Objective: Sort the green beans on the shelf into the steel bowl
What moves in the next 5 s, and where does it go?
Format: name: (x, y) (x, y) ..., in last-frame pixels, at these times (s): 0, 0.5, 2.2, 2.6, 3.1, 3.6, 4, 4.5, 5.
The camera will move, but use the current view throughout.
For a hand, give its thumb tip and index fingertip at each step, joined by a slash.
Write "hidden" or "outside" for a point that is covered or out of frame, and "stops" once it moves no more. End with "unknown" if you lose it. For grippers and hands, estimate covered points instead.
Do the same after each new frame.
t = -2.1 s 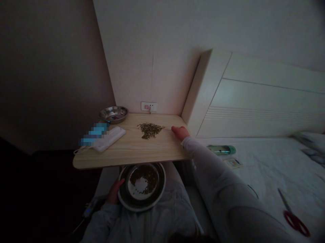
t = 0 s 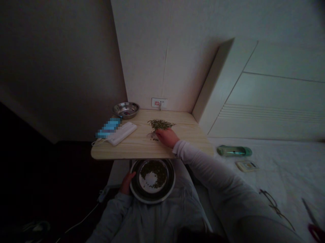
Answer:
steel bowl with green beans: (153, 179) (153, 179) (152, 179) (162, 178) (158, 181) (155, 178) stops
clear plastic scraper: (153, 136) (151, 139) (156, 146) (175, 143) (161, 141) (160, 143) (163, 142) (162, 145) (168, 146)
left hand: (136, 170)/(138, 171) (136, 170)/(139, 170) (135, 170)/(138, 168) (147, 169)/(149, 166) (142, 171)/(144, 169) (140, 170)/(140, 172) (139, 171)/(139, 173) (140, 171)/(140, 171) (139, 171)/(141, 170)
right hand: (157, 134)/(157, 135) (156, 139)/(156, 139) (166, 145)/(162, 144) (182, 144)/(178, 142) (168, 140)/(164, 138) (167, 142)/(162, 139) (170, 141)/(165, 139) (170, 144)/(165, 142) (175, 145)/(170, 143)

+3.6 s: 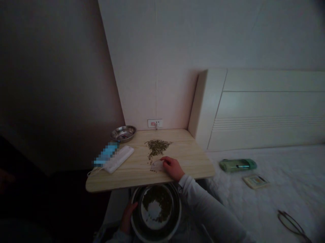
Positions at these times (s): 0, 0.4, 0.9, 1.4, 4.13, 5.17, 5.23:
clear plastic scraper: (158, 165) (161, 165) (161, 167) (166, 168) (157, 168) stops
right hand: (165, 163)/(160, 162) (168, 163)/(163, 161) (168, 166)/(163, 164) (173, 167)/(169, 164) (163, 166)/(158, 164) (161, 169)/(158, 165) (160, 169)/(158, 165)

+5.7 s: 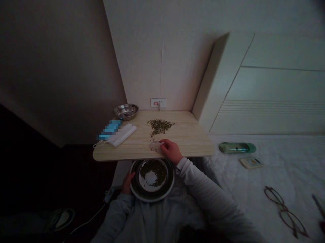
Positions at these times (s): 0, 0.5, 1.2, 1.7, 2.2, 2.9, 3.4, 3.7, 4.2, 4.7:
clear plastic scraper: (155, 146) (155, 147) (155, 148) (154, 149) (154, 150) (166, 145) (167, 144) (169, 141) (164, 143) (161, 145)
right hand: (162, 147)/(159, 143) (162, 147)/(158, 145) (162, 147)/(159, 145) (162, 148)/(158, 146) (161, 149)/(157, 148) (171, 143)/(168, 141) (173, 142)/(171, 140) (176, 139)/(173, 138) (172, 142)/(168, 140) (169, 144)/(165, 142)

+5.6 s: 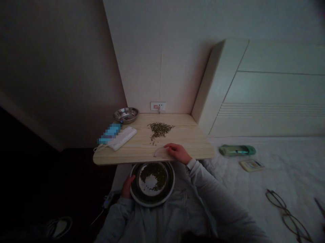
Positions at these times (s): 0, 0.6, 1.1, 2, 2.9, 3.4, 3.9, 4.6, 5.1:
clear plastic scraper: (160, 151) (260, 73) (174, 132) (158, 151) (167, 144) (172, 142) (161, 140) (159, 139) (156, 141)
right hand: (167, 150)/(164, 148) (270, 72)/(273, 66) (183, 130)/(179, 128) (164, 150)/(161, 148) (174, 144)/(170, 142) (179, 142)/(176, 141) (166, 139)/(164, 137) (164, 137)/(161, 136) (163, 139)/(160, 138)

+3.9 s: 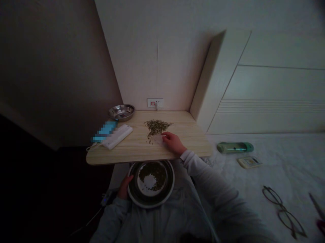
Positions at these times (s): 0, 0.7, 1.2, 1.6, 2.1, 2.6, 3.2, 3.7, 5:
clear plastic scraper: (158, 138) (156, 138) (153, 140) (151, 143) (150, 146) (153, 144) (153, 150) (147, 153) (153, 148)
right hand: (163, 137)/(161, 135) (160, 136)/(158, 134) (159, 138)/(157, 136) (158, 140)/(155, 139) (157, 143)/(154, 142) (160, 142)/(156, 141) (159, 148)/(156, 146) (153, 150)/(150, 148) (160, 147)/(157, 145)

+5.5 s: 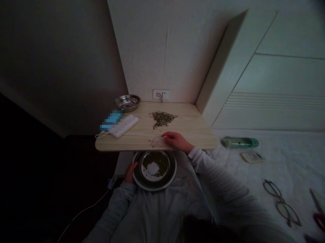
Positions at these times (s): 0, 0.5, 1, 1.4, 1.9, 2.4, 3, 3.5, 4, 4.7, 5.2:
clear plastic scraper: (157, 141) (157, 144) (161, 137) (159, 139) (157, 141) (157, 141) (156, 141) (155, 143) (152, 141) (154, 130) (153, 130)
right hand: (165, 139)/(161, 138) (164, 142)/(160, 140) (168, 137)/(165, 135) (166, 137)/(163, 136) (165, 139)/(161, 138) (165, 138)/(161, 137) (164, 139)/(160, 138) (163, 141)/(159, 140) (160, 139)/(156, 137) (160, 129)/(158, 128) (161, 129)/(158, 127)

